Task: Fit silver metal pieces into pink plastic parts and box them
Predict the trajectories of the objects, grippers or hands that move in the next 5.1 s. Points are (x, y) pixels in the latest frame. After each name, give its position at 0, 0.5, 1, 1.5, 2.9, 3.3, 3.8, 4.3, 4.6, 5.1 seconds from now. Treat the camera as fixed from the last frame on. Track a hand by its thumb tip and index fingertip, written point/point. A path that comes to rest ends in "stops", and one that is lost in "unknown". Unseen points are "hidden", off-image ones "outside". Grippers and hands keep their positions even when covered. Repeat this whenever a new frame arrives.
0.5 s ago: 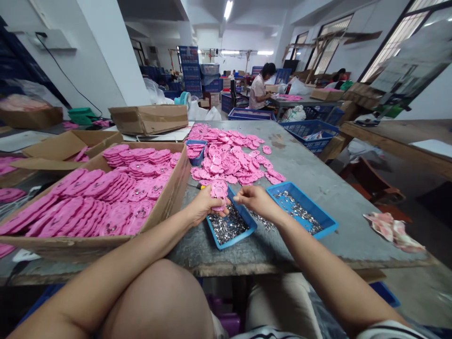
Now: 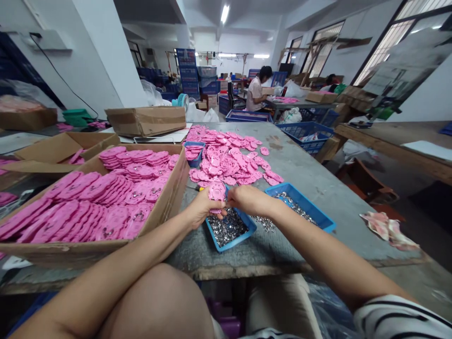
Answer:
left hand: (233, 207)/(224, 195) (233, 209)/(225, 196) (231, 206)/(225, 195) (228, 202)/(223, 193) (219, 189)/(227, 182) (221, 188)/(232, 184) (222, 189)/(232, 185) (222, 190)/(232, 184) (223, 195)/(229, 184) (228, 198)/(227, 188)
right hand: (227, 204)/(230, 205) (228, 206)/(230, 207) (225, 204)/(228, 205) (220, 199)/(230, 201) (225, 192)/(228, 196) (225, 194)/(228, 198) (224, 197)/(228, 201) (224, 197)/(228, 201) (225, 196)/(227, 198) (228, 190)/(227, 195)

